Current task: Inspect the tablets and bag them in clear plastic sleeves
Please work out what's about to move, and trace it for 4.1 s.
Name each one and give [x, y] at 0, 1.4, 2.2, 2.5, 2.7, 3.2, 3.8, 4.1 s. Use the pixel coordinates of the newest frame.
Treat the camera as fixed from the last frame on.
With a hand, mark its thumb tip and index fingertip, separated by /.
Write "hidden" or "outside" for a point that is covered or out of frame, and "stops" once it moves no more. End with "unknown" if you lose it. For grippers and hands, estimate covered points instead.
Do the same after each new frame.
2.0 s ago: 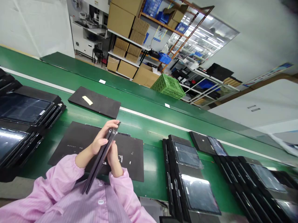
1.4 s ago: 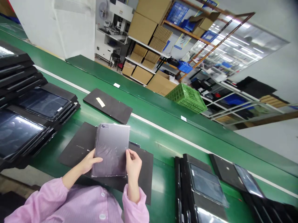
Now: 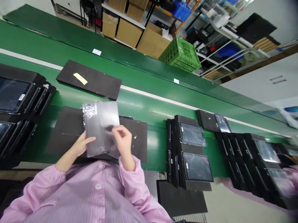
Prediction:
grey tablet: [101, 129] [128, 139] stops
grey tablet: hidden [77, 131] [89, 129] [95, 128] [95, 128] [94, 130] [91, 133] [107, 138]
clear plastic film: hidden [76, 131] [89, 129] [41, 157] [31, 171] [63, 136] [91, 132] [106, 138]
left hand: [96, 138]/[95, 131] [66, 135]/[71, 133] [80, 147]/[85, 135] [82, 146]/[85, 135] [81, 150]/[87, 135] unknown
right hand: [111, 130]/[111, 132] [114, 147]/[112, 139] [101, 129]/[100, 129] [59, 174]/[56, 179] [56, 187]/[57, 188] [86, 138]/[86, 140] [99, 131]/[99, 128] [100, 144]/[101, 135]

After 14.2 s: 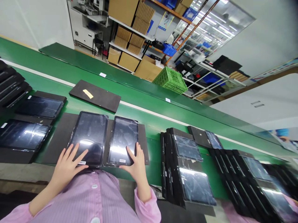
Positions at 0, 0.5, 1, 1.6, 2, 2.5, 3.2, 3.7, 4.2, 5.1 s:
grey tablet: [88, 139] [89, 140] [91, 140] [89, 132] stops
clear plastic film with white label: [88, 139] [89, 140] [92, 140] [90, 136] [90, 136] [91, 135] [90, 134] [89, 133] [89, 134] [78, 147]
right hand: [120, 166]/[126, 147] [141, 150]/[143, 147] [141, 151]/[142, 150] [134, 135]/[141, 130] [107, 119]/[108, 113] [107, 118]/[110, 114] [110, 117]/[109, 117] [109, 117]/[110, 114] [106, 118]/[105, 121] [98, 146]/[92, 132]

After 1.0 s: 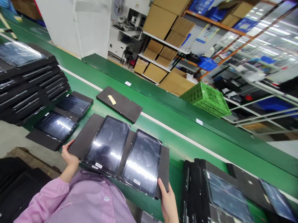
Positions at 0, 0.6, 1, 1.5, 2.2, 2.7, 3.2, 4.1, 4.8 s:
grey tablet: [108, 146] [109, 140] stops
clear plastic film with white label: [108, 146] [108, 143] [108, 143] [109, 142] [109, 141] [109, 141] [108, 142] [98, 154] [107, 172]
left hand: [63, 148]/[73, 140] [71, 149]/[70, 141] [97, 161]/[100, 156] [91, 160]/[92, 160] [89, 157]/[91, 155] [86, 157]/[89, 158] [85, 155]/[87, 155] [89, 165]/[94, 162] [89, 165]/[93, 165]
right hand: [159, 177]/[159, 175] [155, 156]/[163, 151] [127, 129]/[130, 123] [128, 128]/[131, 124] [131, 128]/[130, 128] [131, 129]/[132, 125] [127, 128]/[125, 131] [116, 157]/[115, 142] [124, 164]/[129, 172]

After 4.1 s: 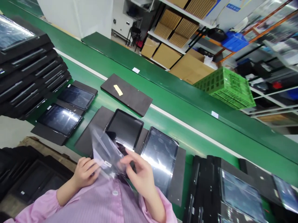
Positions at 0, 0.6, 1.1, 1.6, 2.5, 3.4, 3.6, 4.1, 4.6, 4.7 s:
grey tablet: [121, 136] [121, 136] [121, 136] [121, 136] [121, 136] [121, 136] [121, 136] [121, 136] [112, 139] [111, 139]
clear plastic film with white label: [107, 158] [118, 177] [112, 155] [118, 140] [117, 141] [117, 141] [117, 141] [117, 141] [111, 139] [110, 139]
clear plastic film with white label: [158, 160] [158, 160] [158, 160] [158, 160] [161, 169] [118, 175] [130, 191] [164, 178] [154, 162] [157, 163]
left hand: [97, 166]/[102, 163] [97, 166]/[102, 165] [91, 165]/[98, 163] [111, 161]/[113, 152] [139, 177]/[137, 174] [124, 183]/[131, 178] [124, 183]/[132, 178] [129, 168]/[134, 164] unknown
right hand: [127, 163]/[127, 148] [137, 171]/[142, 178] [138, 158]/[139, 151] [176, 146]/[175, 140] [190, 184]/[186, 175] [135, 217]/[128, 214] outside [181, 188]/[184, 178] [162, 169]/[170, 171] [166, 170]/[171, 171]

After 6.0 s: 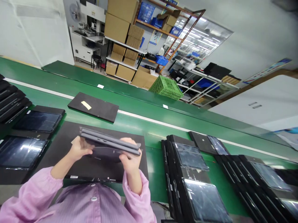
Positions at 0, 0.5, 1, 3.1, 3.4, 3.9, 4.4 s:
grey tablet: [109, 143] [99, 164] [107, 148] [110, 161] [107, 145] [110, 137] [110, 133]
grey tablet: [111, 137] [102, 158] [113, 147] [116, 160] [113, 144] [114, 138] [114, 134]
left hand: [92, 150]/[86, 143] [73, 154]/[81, 145] [105, 104]/[113, 121] unknown
right hand: [119, 152]/[120, 145] [109, 179]/[113, 160] [114, 172]/[113, 146] [96, 198]/[117, 153] [103, 174]/[116, 149] [99, 165]/[111, 141] [98, 163]/[111, 138]

